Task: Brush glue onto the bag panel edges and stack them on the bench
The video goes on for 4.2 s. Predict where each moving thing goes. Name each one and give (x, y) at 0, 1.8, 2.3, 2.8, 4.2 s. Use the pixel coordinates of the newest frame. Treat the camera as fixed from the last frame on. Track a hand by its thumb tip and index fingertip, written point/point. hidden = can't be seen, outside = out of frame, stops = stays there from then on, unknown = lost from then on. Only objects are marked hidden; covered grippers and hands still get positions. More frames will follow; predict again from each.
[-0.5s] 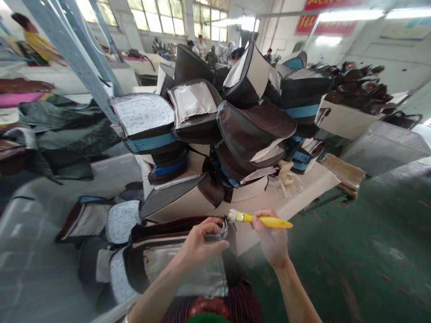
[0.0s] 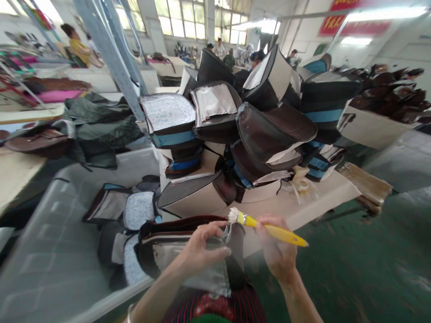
yellow-handled glue brush: (267, 229) (106, 293) (198, 210) (250, 214) (251, 228)
dark bag panel with beige side and lining: (192, 258) outside (91, 312) (169, 266) (190, 254)
left hand: (230, 251)/(223, 244) (56, 301)/(79, 286) unknown
right hand: (259, 226)/(257, 225) (114, 291)/(69, 307) (187, 226)/(179, 221) (232, 215)/(239, 219) (244, 221)/(240, 219)

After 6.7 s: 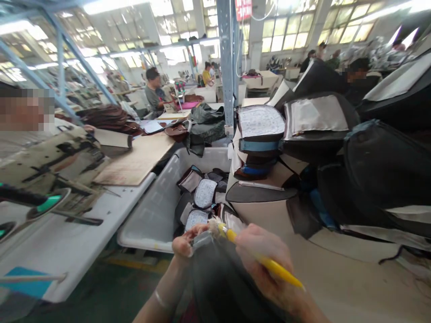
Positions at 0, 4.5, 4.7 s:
yellow-handled glue brush: (256, 254) outside outside
dark bag panel with beige side and lining: (222, 283) (315, 91) (315, 91)
dark bag panel with beige side and lining: (271, 206) (291, 263) (274, 260)
left hand: (194, 249)/(195, 241) (283, 256)/(285, 253) (306, 255)/(309, 251)
right hand: (245, 252)/(236, 252) outside outside

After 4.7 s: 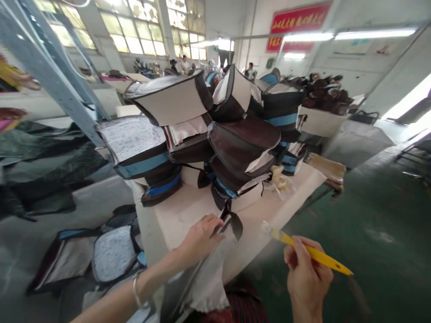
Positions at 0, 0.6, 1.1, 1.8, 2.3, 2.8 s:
yellow-handled glue brush: (306, 250) (297, 243) (290, 238) (258, 234) (248, 252) (224, 260)
dark bag panel with beige side and lining: (202, 267) (222, 239) (200, 269) (198, 276) (194, 277) (191, 275)
left hand: (223, 235)/(223, 231) (210, 229)/(220, 223) (219, 252)/(225, 237) (219, 250)/(223, 242) (214, 235)/(217, 237) (216, 235)/(218, 236)

